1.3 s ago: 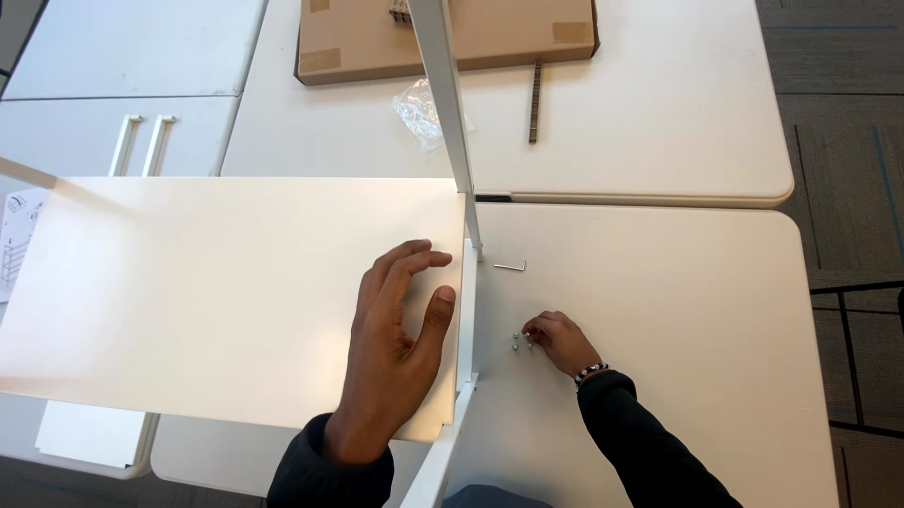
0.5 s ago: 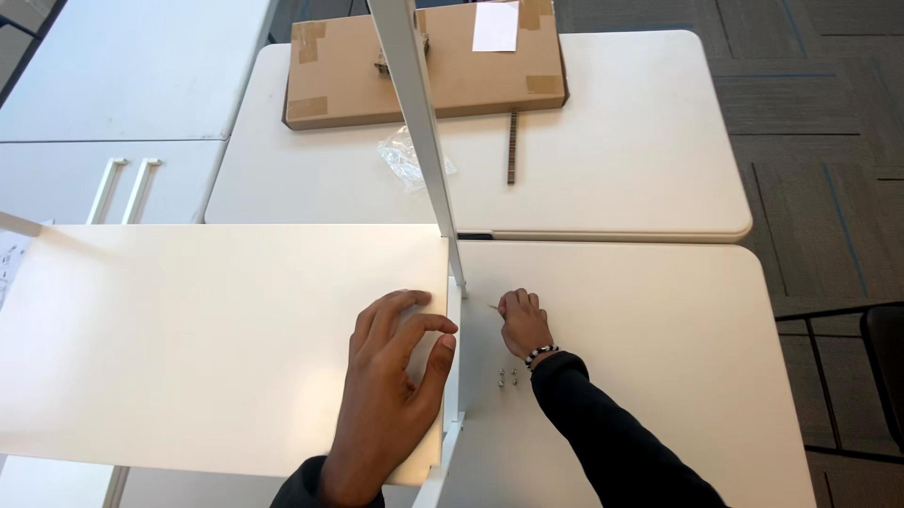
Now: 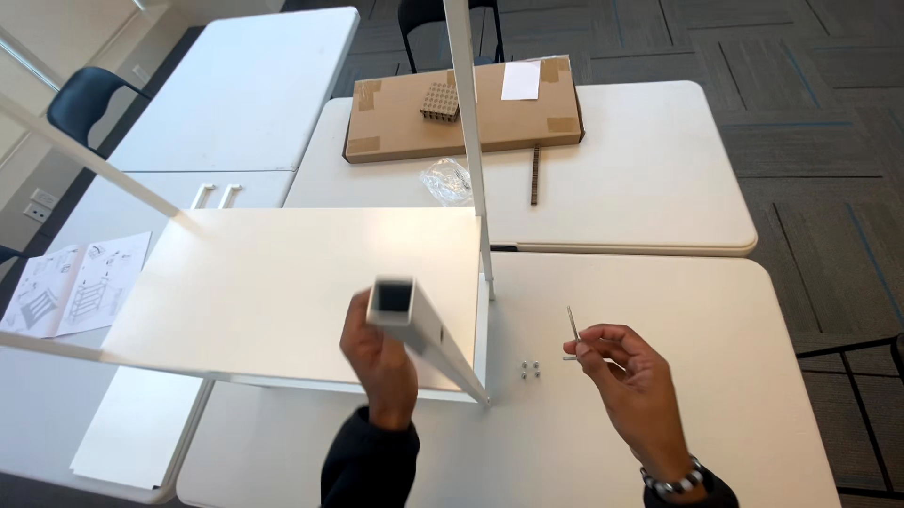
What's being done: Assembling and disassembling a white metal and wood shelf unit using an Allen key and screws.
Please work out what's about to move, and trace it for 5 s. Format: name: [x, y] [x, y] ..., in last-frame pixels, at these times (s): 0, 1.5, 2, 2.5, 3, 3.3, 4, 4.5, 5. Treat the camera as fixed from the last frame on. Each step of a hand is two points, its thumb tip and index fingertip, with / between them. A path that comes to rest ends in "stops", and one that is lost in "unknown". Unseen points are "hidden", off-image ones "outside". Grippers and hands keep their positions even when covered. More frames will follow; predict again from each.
silver Allen key: [573, 327] outside outside outside outside outside outside outside outside
small silver screw: [569, 357] hidden hidden hidden hidden hidden [82, 368] stops
right hand: [580, 348]/[579, 340] outside outside outside outside outside [1, 364]/[27, 340] [10, 361]/[32, 344] outside/[27, 346]

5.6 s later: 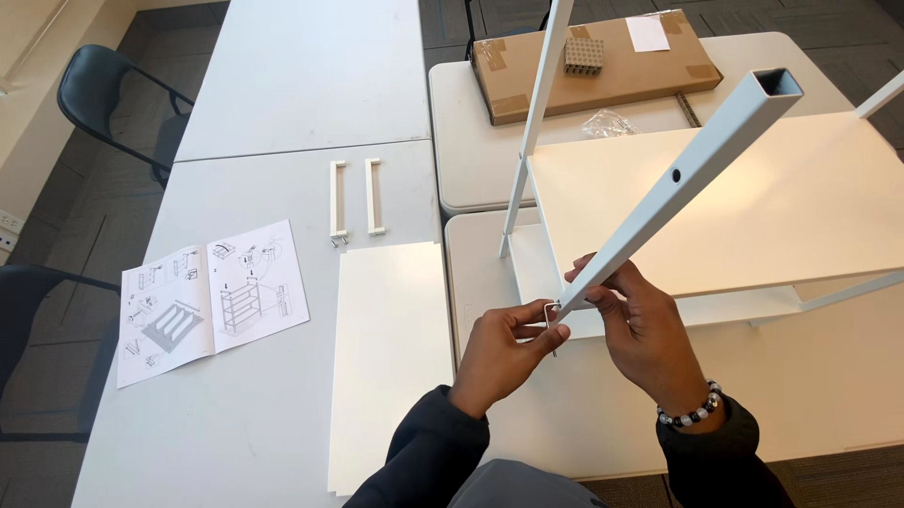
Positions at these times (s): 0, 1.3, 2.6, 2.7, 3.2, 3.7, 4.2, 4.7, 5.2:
silver Allen key: [548, 323] [560, 317] [545, 302] [545, 316] [543, 270] [552, 305] [550, 311] [545, 314] [542, 314]
left hand: [566, 323]/[550, 302] [571, 342]/[567, 329] [542, 292]/[552, 299] [541, 301]/[552, 305] [548, 267]/[542, 259] [555, 305]/[555, 307] [552, 310]/[557, 309] [545, 306]/[555, 305] [539, 301]/[552, 300]

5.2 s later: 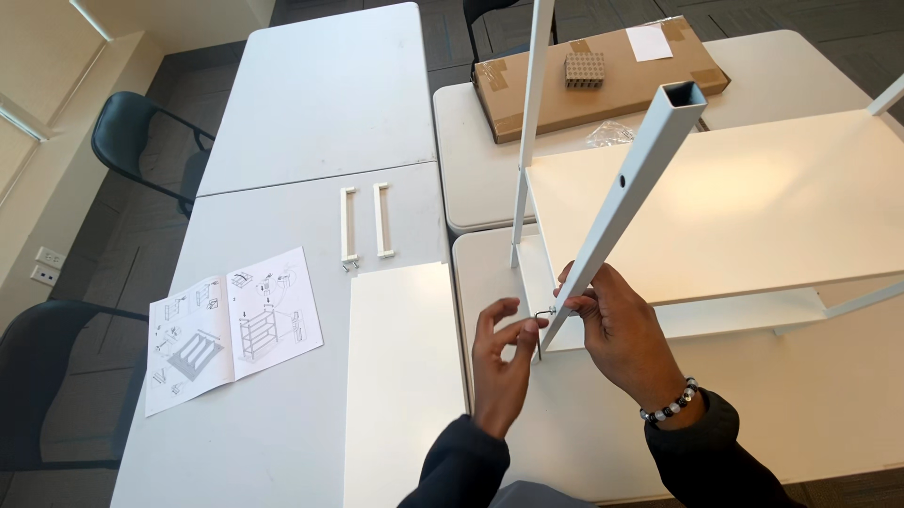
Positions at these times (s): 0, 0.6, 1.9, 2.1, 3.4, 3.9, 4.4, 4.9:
silver Allen key: [537, 333] [534, 314] [543, 333] [541, 332] [529, 309] [502, 375] [499, 368] hidden
left hand: [532, 320]/[546, 318] [537, 316]/[547, 315] [540, 318]/[546, 322] [538, 316]/[547, 320] [526, 309]/[523, 309] [500, 365]/[498, 365] [493, 364]/[491, 361] [538, 315]/[532, 295]

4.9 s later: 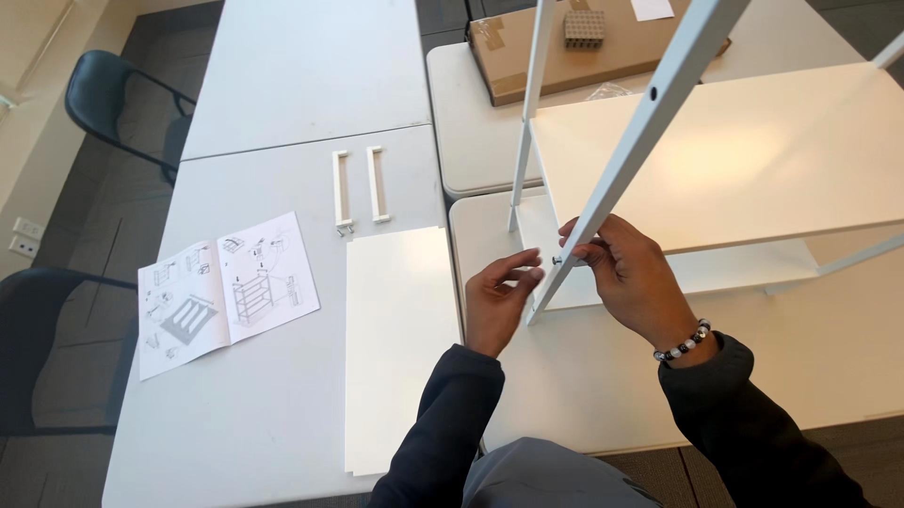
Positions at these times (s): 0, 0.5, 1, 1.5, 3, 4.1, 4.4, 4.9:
small silver screw: [555, 261] [558, 264] [548, 265] [499, 279] [340, 242] hidden hidden hidden
left hand: [538, 269]/[531, 250] [552, 266]/[557, 256] [535, 258]/[543, 266] [500, 279]/[495, 275] [345, 251]/[342, 248] [342, 241]/[336, 235] [349, 233]/[344, 227] [348, 228]/[345, 227]
right hand: [578, 242]/[569, 232] [575, 246]/[567, 231] [578, 252]/[567, 238] [579, 269]/[602, 242] [397, 323]/[381, 280] [404, 311]/[381, 278] stops

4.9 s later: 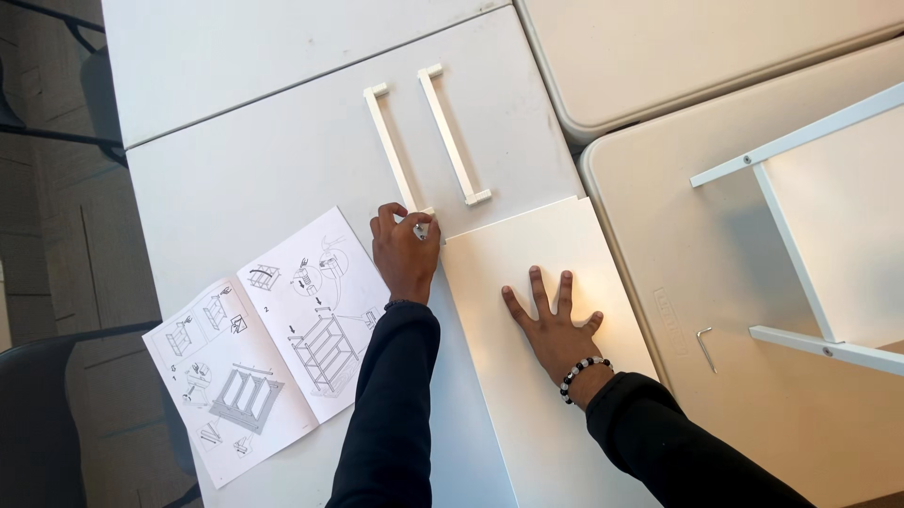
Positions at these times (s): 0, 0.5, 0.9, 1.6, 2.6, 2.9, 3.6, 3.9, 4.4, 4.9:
silver Allen key: [703, 347] [703, 347] [703, 347] hidden outside outside outside outside outside outside
small silver screw: hidden [464, 226] [574, 315] hidden outside outside outside outside outside outside
left hand: [431, 222]/[427, 222] [463, 230]/[456, 229] [573, 316]/[570, 314] [697, 328]/[695, 322] outside outside outside outside outside outside
right hand: [560, 344]/[506, 294] [559, 346]/[509, 292] [607, 337]/[599, 300] [900, 443]/[877, 366] outside outside outside outside outside outside

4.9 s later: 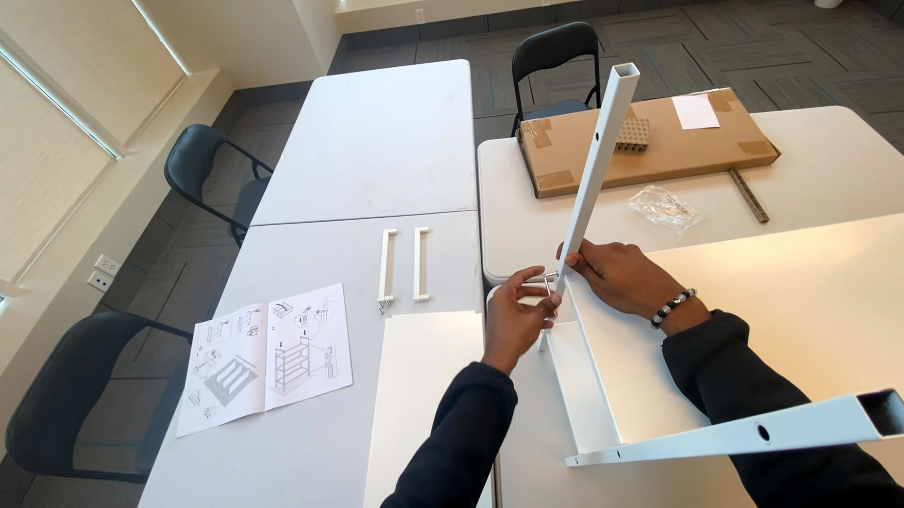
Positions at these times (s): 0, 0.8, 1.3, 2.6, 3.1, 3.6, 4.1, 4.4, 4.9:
left hand: [558, 300]/[547, 277] [559, 298]/[560, 287] [563, 284]/[565, 285] [542, 269]/[546, 251] [550, 272]/[550, 269] [560, 271]/[562, 262] [538, 269]/[543, 261] [554, 279]/[548, 273] [554, 267]/[558, 257]
right hand: [565, 251]/[580, 268] [568, 256]/[581, 267] [564, 248]/[579, 266] [578, 255]/[569, 262] [578, 242]/[598, 266] [578, 245]/[598, 268] [574, 251]/[594, 269] stops

